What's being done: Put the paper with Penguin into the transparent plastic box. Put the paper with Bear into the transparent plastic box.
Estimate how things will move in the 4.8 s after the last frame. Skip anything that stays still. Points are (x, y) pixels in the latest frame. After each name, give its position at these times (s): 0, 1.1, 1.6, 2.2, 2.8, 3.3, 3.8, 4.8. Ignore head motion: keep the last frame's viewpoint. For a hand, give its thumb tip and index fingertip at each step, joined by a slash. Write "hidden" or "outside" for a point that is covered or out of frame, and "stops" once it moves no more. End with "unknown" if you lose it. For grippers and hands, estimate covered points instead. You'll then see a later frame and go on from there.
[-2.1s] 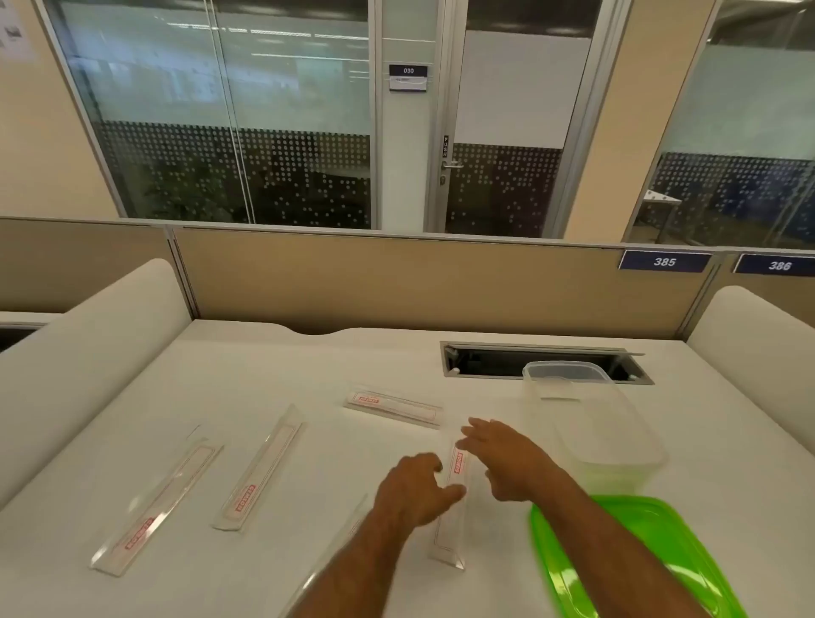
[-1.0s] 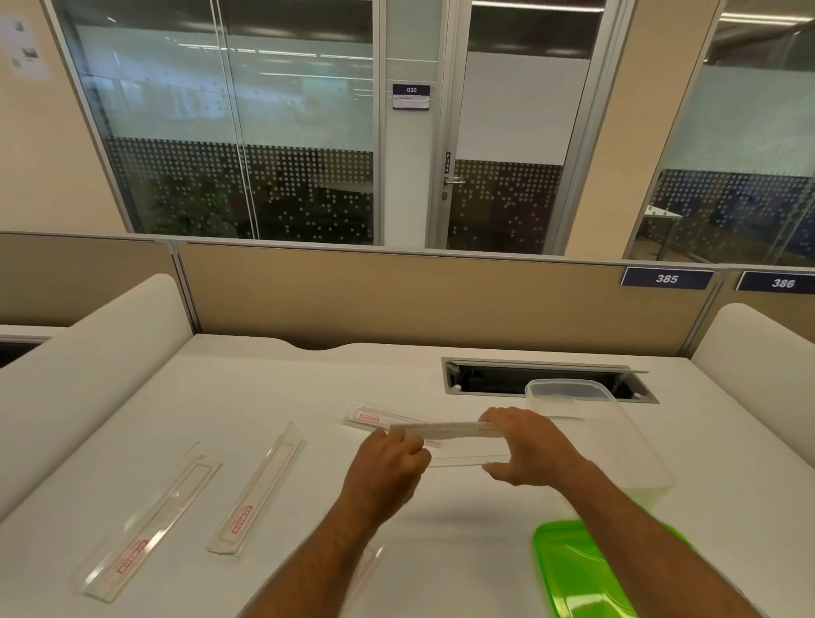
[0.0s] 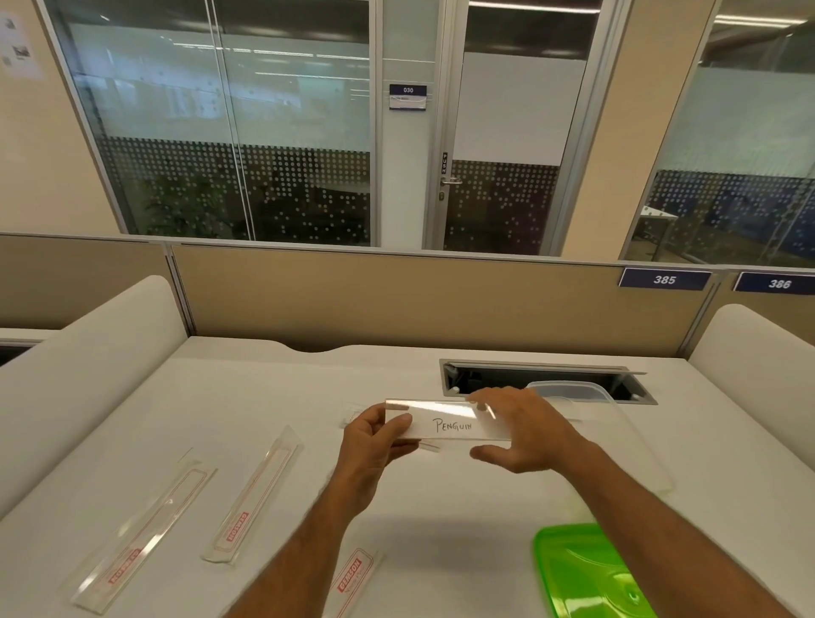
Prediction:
Penguin paper in clear holder: (448, 420) (549, 393) (592, 441) (587, 448) stops
Bear paper in clear holder: (410, 443) (410, 443) (410, 443) (410, 443) (404, 424) (413, 420) (419, 404) (432, 395)
left hand: (406, 419)/(408, 410) (458, 430)/(434, 410) (471, 501)/(435, 478) (464, 495)/(434, 472) (372, 418)/(373, 400) (379, 416)/(383, 412) (383, 430)/(394, 419) (375, 396)/(370, 380)
right hand: (474, 452)/(468, 400) (545, 418)/(564, 389) (579, 459)/(606, 442) (566, 425)/(591, 422) (431, 426)/(431, 414) (445, 426)/(441, 420) (444, 435)/(449, 385) (460, 424)/(476, 369)

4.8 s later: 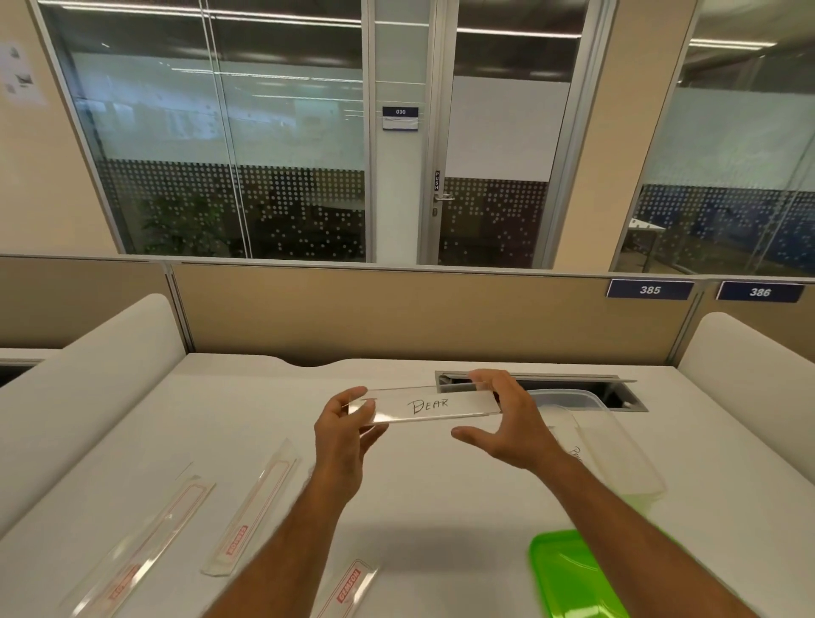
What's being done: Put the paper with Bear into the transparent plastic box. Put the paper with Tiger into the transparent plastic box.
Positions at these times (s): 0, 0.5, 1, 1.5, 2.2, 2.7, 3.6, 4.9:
Bear paper in clear holder: (427, 404) (423, 379) (436, 385) (506, 393) (563, 446) (558, 456) (551, 468) (551, 468)
Tiger paper in clear holder: (344, 596) (344, 596) (344, 596) (344, 596) (344, 596) (344, 596) hidden (327, 615)
left hand: (372, 406)/(367, 392) (367, 381)/(361, 358) (392, 381)/(385, 359) (441, 408)/(413, 390) (461, 499)/(431, 486) (455, 489)/(425, 478) (448, 474)/(422, 436) (315, 592)/(307, 591)
right hand: (454, 431)/(468, 378) (458, 399)/(473, 347) (458, 420)/(453, 370) (484, 409)/(506, 384) (544, 454)/(576, 449) (549, 465)/(574, 461) (535, 411)/(551, 405) (363, 546)/(350, 542)

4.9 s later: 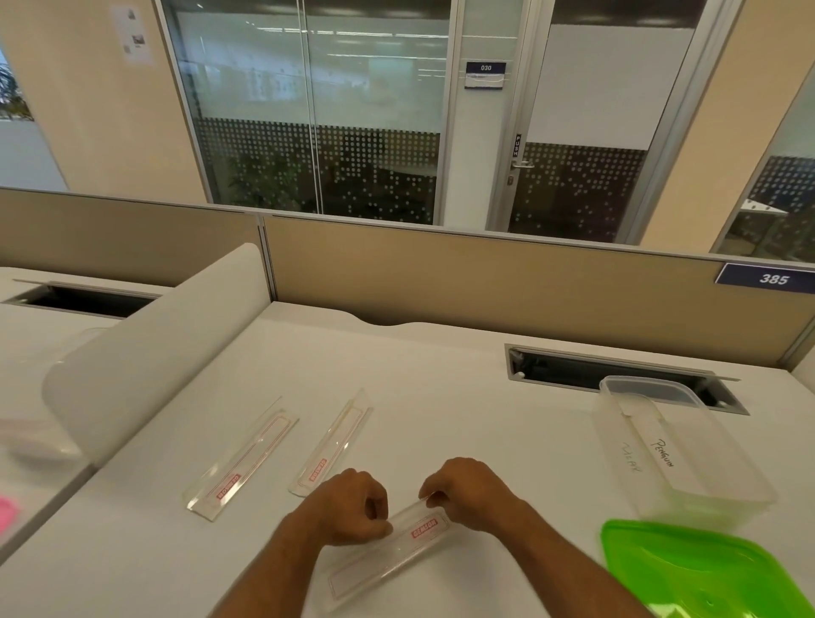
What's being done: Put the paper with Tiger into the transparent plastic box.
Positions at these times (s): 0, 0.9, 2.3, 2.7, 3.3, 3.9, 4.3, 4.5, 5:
Tiger paper in clear holder: (388, 550) (454, 461) (480, 367) (494, 365) (482, 351) (504, 393) (606, 397) (651, 416) (649, 462)
left hand: (392, 527)/(382, 524) (409, 398)/(429, 433) (494, 412)/(469, 369) (475, 403)/(464, 363) (453, 372)/(438, 339) (489, 399)/(475, 364) (481, 422)/(455, 382) (474, 448)/(448, 406) (480, 450)/(453, 411)
right hand: (433, 495)/(420, 489) (493, 448)/(493, 431) (503, 388)/(514, 350) (535, 360)/(541, 335) (526, 365)/(555, 336) (500, 421)/(492, 371) (572, 384)/(600, 365) (612, 398)/(645, 385) (621, 436)/(647, 436)

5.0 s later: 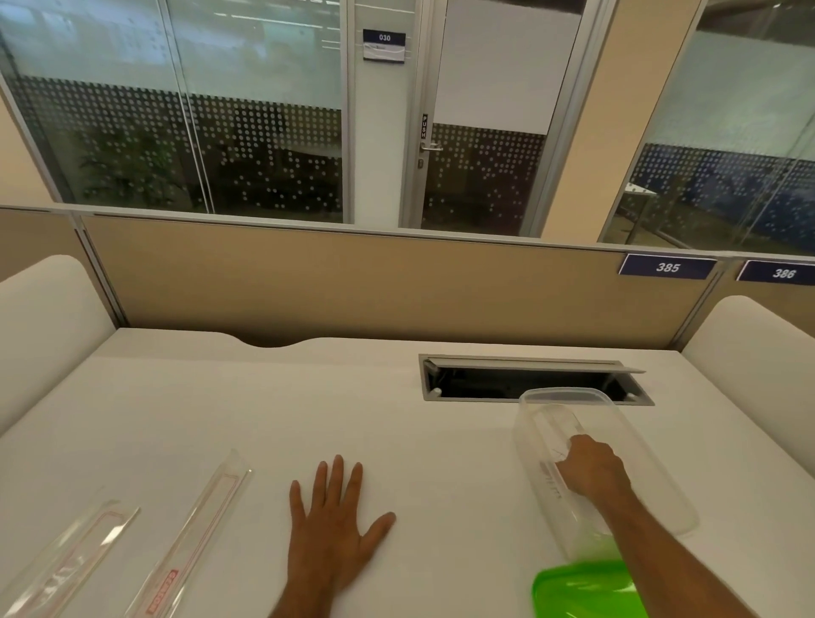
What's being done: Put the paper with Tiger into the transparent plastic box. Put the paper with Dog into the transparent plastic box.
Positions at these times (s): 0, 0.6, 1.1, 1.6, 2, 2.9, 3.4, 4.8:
Dog paper in clear holder: (191, 539) (191, 539) (191, 539) (191, 539) (191, 539) (259, 497) (321, 478) (376, 399)
left hand: (389, 513)/(356, 460) (390, 517)/(359, 488) (368, 507)/(344, 458) (251, 488)/(235, 448) (194, 538)/(176, 529) (248, 550)/(230, 492) (279, 528)/(277, 476) (317, 428)/(296, 388)
right hand: (545, 460)/(570, 454) (548, 467)/(569, 466) (527, 408)/(544, 396) (336, 461)/(336, 427) (245, 500)/(219, 460) (327, 505)/(321, 503) (370, 498)/(377, 476) (447, 408)/(456, 373)

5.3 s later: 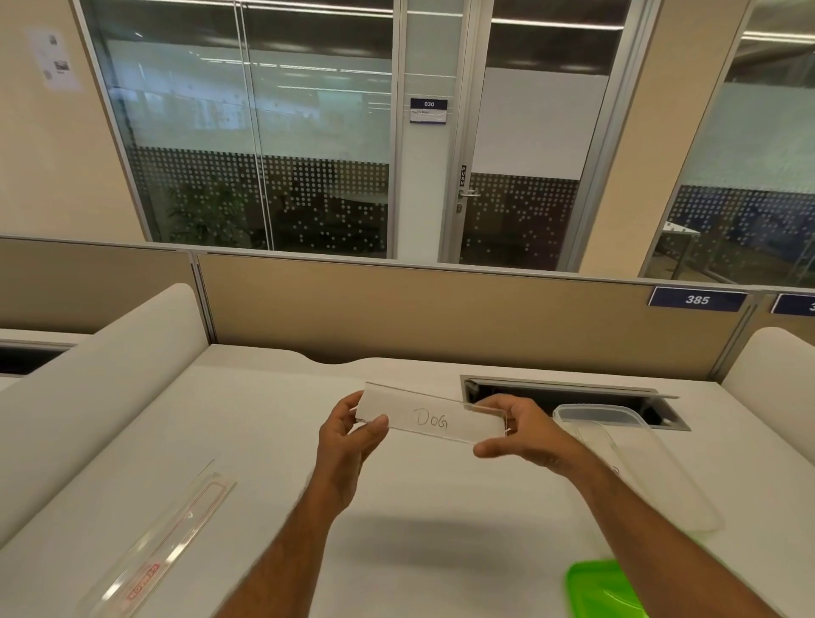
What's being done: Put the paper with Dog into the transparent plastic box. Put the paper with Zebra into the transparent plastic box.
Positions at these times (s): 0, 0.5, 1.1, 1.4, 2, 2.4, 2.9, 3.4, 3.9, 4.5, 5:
Dog paper in clear holder: (432, 417) (479, 449) (626, 443) (628, 463) (620, 472) (620, 480) stops
Zebra paper in clear holder: (160, 545) (160, 545) (160, 545) (160, 545) (160, 545) (160, 545) (160, 545) (160, 545) (160, 545) (197, 533) (269, 509)
left hand: (393, 427)/(377, 398) (425, 433)/(402, 415) (421, 514)/(393, 474) (422, 510)/(396, 470) (423, 509)/(396, 468) (426, 507)/(396, 461) (406, 480)/(369, 425) (304, 495)/(263, 445) (180, 525)/(155, 491) (162, 536)/(162, 536) (248, 507)/(257, 503)
right hand: (475, 461)/(472, 417) (460, 469)/(471, 432) (605, 455)/(638, 443) (611, 481)/(642, 470) (606, 484)/(634, 481) (598, 433)/(619, 427) (465, 436)/(482, 397) (341, 473)/(354, 429) (225, 492)/(218, 451) (245, 479)/(224, 479) (290, 511)/(286, 466)

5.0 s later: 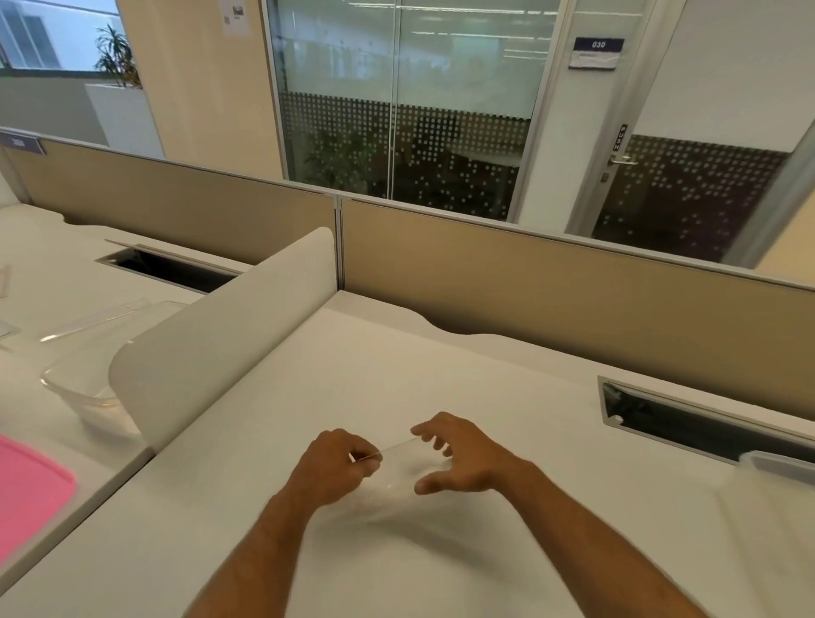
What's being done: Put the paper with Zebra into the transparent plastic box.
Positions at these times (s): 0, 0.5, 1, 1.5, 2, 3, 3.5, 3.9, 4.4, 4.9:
Zebra paper in clear holder: (392, 471) (489, 461) (542, 429) (562, 400) (586, 432) (598, 439) (616, 481) (774, 477) outside (808, 555)
left hand: (376, 465)/(383, 464) (447, 393)/(465, 433) (503, 399)/(478, 370) (602, 444)/(553, 393) (571, 482)/(560, 415) (564, 469)/(556, 406) (584, 485)/(582, 412) (563, 500)/(536, 433) (573, 528)/(533, 465) (577, 529)/(535, 463)
right hand: (418, 484)/(413, 434) (527, 470)/(528, 437) (598, 448)/(578, 434) (542, 463)/(556, 418) (643, 420)/(645, 383) (625, 453)/(629, 410) (594, 507)/(596, 453) (726, 470)/(768, 456) (785, 533)/outside (767, 546)/(814, 557)

